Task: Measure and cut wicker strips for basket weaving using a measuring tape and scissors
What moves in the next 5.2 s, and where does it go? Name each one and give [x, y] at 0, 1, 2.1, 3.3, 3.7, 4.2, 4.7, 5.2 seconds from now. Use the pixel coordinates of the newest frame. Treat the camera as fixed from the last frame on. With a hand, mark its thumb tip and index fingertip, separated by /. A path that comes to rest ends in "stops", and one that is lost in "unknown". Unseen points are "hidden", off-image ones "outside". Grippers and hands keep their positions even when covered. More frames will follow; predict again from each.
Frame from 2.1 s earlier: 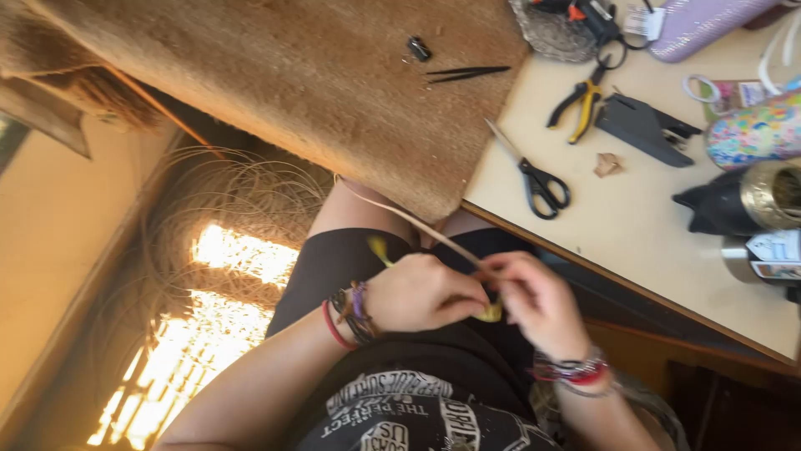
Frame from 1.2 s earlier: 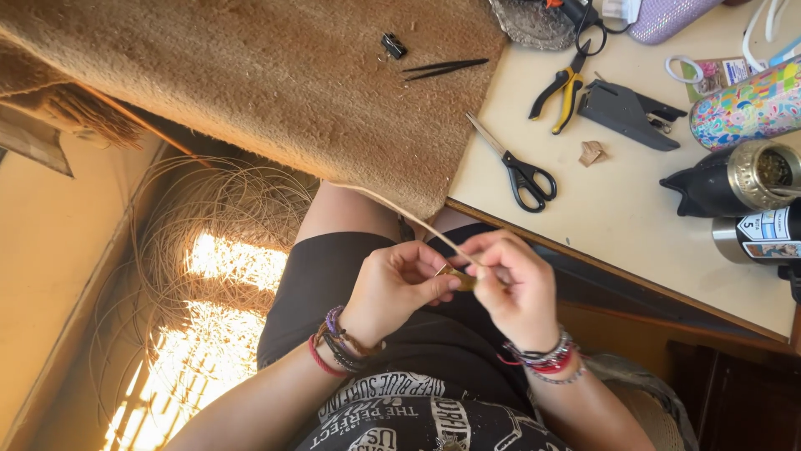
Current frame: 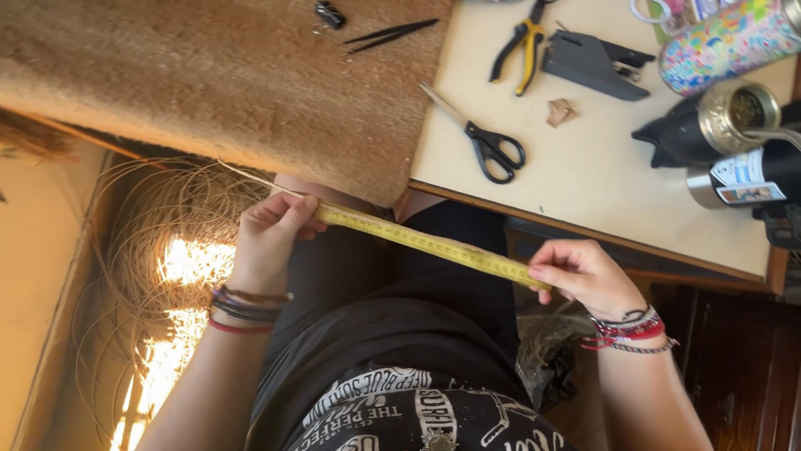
yellow measuring tape: [428, 244] [452, 266] [402, 243] [461, 231] stops
black-handled scissors: [481, 138] [481, 138] [481, 138] [509, 172] [476, 276] [459, 284] [463, 159] [459, 157]
bunch of wicker strips: [419, 234] [443, 259] [376, 264] [434, 207] [440, 232] [436, 263] [409, 237] [423, 236]
left hand: [312, 199]/[312, 214] [385, 253]/[375, 253] [474, 270]/[466, 274] [408, 217]/[412, 224] [423, 239]/[426, 253] [435, 270]/[425, 304] [406, 245]/[400, 277] [426, 243]/[421, 245]
right hand: [529, 272]/[525, 276] [515, 271]/[503, 266] [482, 274]/[481, 273] [516, 210]/[524, 173] [466, 332]/[454, 287] [447, 324]/[449, 310] [479, 189]/[478, 155] [473, 231]/[461, 252]

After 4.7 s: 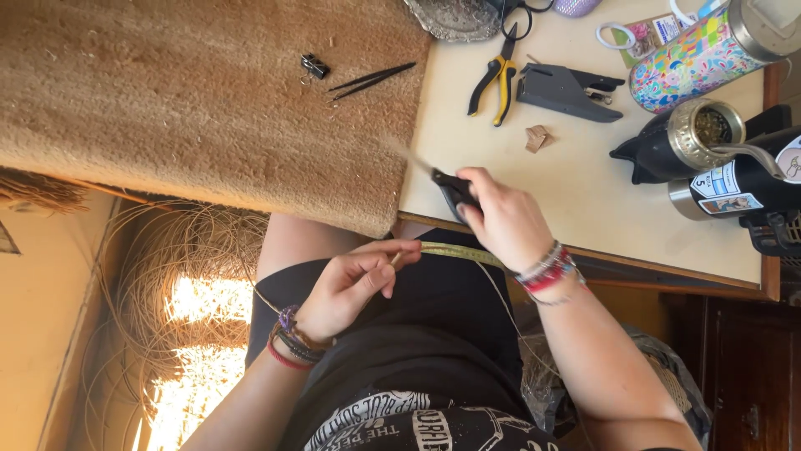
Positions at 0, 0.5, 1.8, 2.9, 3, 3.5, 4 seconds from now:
bunch of wicker strips: [396, 259] [409, 257] [410, 276] [427, 287] [427, 268] [332, 327] [427, 309]
left hand: [393, 267]/[390, 298] [412, 264]/[408, 266] [423, 281]/[428, 293] [417, 245]/[419, 247] [305, 284]/[320, 281] [459, 327]/[429, 333] [432, 335]/[411, 241]
right hand: [465, 209]/[461, 176] [459, 249]/[449, 271] [432, 294]/[419, 313] [492, 305]/[486, 311] [539, 288]/[530, 295] [455, 317]/[457, 325] [472, 309]/[472, 312]

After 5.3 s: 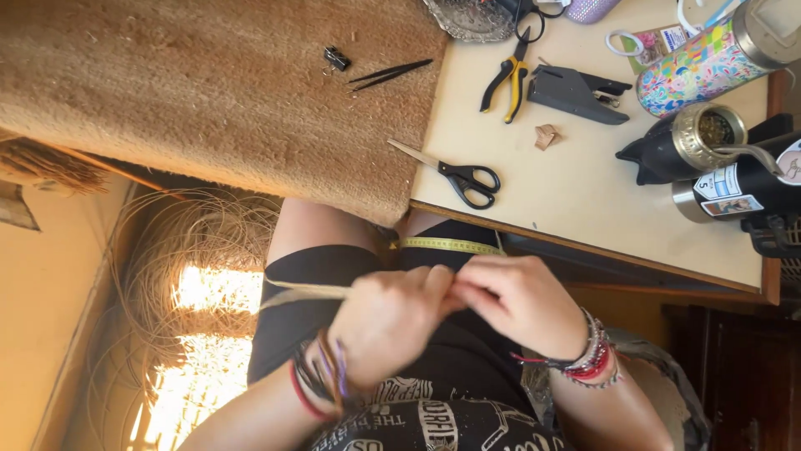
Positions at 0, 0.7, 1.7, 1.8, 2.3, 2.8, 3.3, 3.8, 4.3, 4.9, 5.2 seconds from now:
black-handled scissors: [451, 173] [451, 173] [451, 173] [451, 173] [451, 173] [451, 173] [451, 173] [482, 201] [448, 286] [443, 296] [446, 267]
bunch of wicker strips: [332, 292] [455, 282] [436, 282] [337, 297] [424, 258] [438, 270] [435, 257] [378, 235] [411, 270] [411, 289] [399, 259]
left hand: [467, 299]/[436, 296] [434, 296]/[436, 292] [448, 320]/[445, 237] [463, 309]/[445, 276] [339, 255]/[325, 252] [393, 284]/[374, 287] [427, 267]/[420, 273] [363, 251]/[360, 264] [401, 279]/[402, 280] [402, 301]/[398, 331] [394, 274]/[395, 298]
right hand: [452, 291]/[461, 298] [479, 288]/[472, 285] [464, 291]/[463, 289] [461, 293]/[460, 295] [521, 281]/[513, 279] [505, 274]/[497, 279] [469, 221]/[457, 216] [498, 230]/[497, 198] [450, 343]/[425, 297] [448, 337]/[437, 325] [442, 316]/[428, 276]

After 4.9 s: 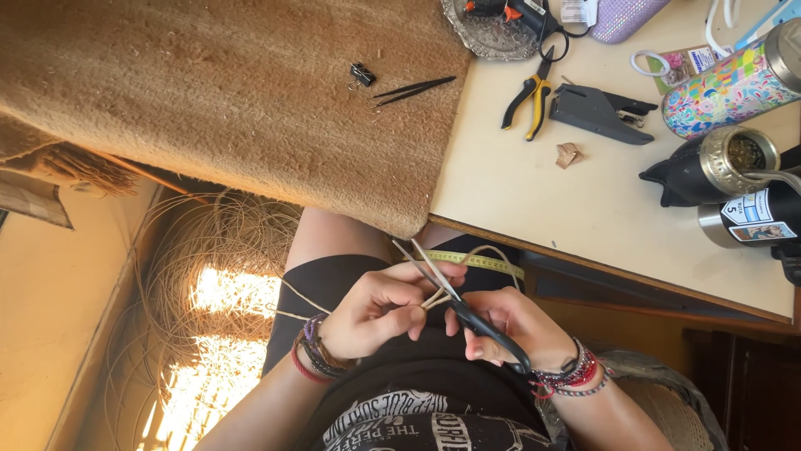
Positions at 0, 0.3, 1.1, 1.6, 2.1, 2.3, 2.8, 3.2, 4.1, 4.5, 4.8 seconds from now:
black-handled scissors: [462, 309] [465, 279] [466, 190] stops
bunch of wicker strips: [431, 301] [418, 269] [422, 220] [437, 230] [402, 269] [436, 294] [450, 250] [477, 314] [475, 295] [452, 295] [484, 296]
left hand: [421, 312]/[415, 341] [413, 284]/[412, 308] [425, 236]/[450, 239] [439, 241]/[459, 250] [263, 190]/[289, 190] [376, 288]/[348, 242] [301, 249]/[314, 248] [480, 328]/[463, 273] [440, 311]/[437, 312] [398, 306]/[393, 227] [454, 316]/[447, 314]
right hand: [465, 351]/[452, 337] [458, 328]/[445, 287] [444, 257]/[422, 256] [436, 253]/[418, 280] [510, 286]/[501, 306] [498, 303]/[504, 320] [578, 283]/[572, 297] [483, 309]/[493, 319] [521, 301]/[526, 312] [546, 301]/[554, 314] [524, 302]/[526, 311]

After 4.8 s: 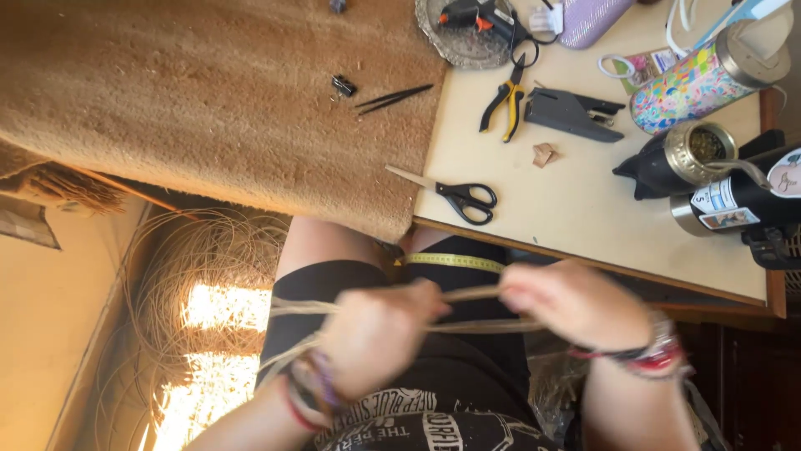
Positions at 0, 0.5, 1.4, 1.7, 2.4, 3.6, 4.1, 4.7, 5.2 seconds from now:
black-handled scissors: [448, 192] [448, 192] [448, 192] [448, 192] [448, 192] [448, 192] [468, 204] [442, 289] [450, 275]
bunch of wicker strips: [468, 293] [451, 303] [460, 288] [428, 260] [424, 272] [402, 247] [380, 242] [414, 279] [405, 268]
left hand: [440, 314]/[433, 313] [460, 335]/[450, 276] [415, 303]/[421, 308] [332, 266]/[320, 259] [354, 279]/[341, 271] [391, 262]/[389, 272] [365, 257]/[375, 270] [396, 292]/[399, 311] [396, 279]/[398, 305]
right hand: [508, 298]/[511, 307] [481, 306]/[495, 311] [506, 294]/[506, 298] [544, 279]/[543, 285] [514, 286]/[499, 281] [479, 213]/[471, 177] [488, 229]/[485, 198] [446, 331]/[424, 310] [436, 306]/[439, 300]

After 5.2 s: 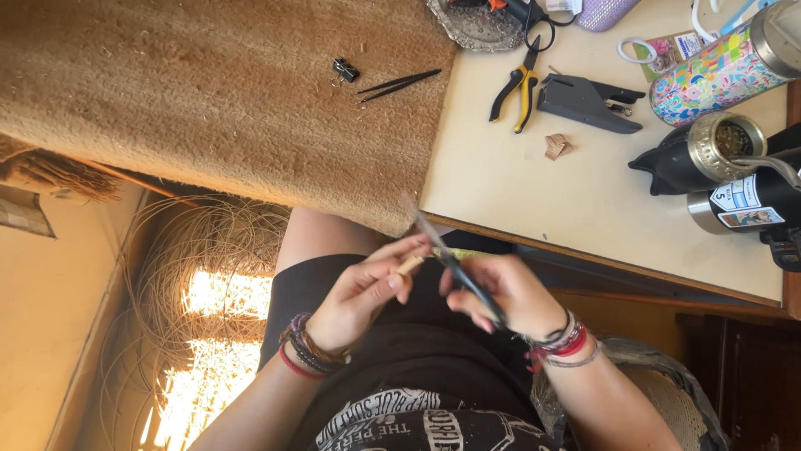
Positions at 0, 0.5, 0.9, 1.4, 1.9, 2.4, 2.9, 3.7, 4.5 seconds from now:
black-handled scissors: [458, 273] [467, 183] stops
bunch of wicker strips: [411, 264] [397, 254] [395, 219] [414, 224] [373, 226] [357, 310] [436, 253] [440, 252] [458, 275]
left hand: [402, 276]/[403, 302] [393, 262]/[399, 290] [400, 229]/[420, 228] [412, 233]/[433, 239] [227, 141]/[251, 145] [472, 329]/[463, 266] [287, 245]/[274, 253] [293, 245]/[273, 254] [370, 283]/[376, 265]
right hand: [443, 303]/[445, 296] [471, 211]/[471, 197] [417, 275]/[406, 276] [416, 269]/[409, 280] [463, 276]/[475, 302] [460, 312]/[475, 323] [586, 283]/[602, 306] [599, 289]/[615, 310] [557, 293]/[573, 304]

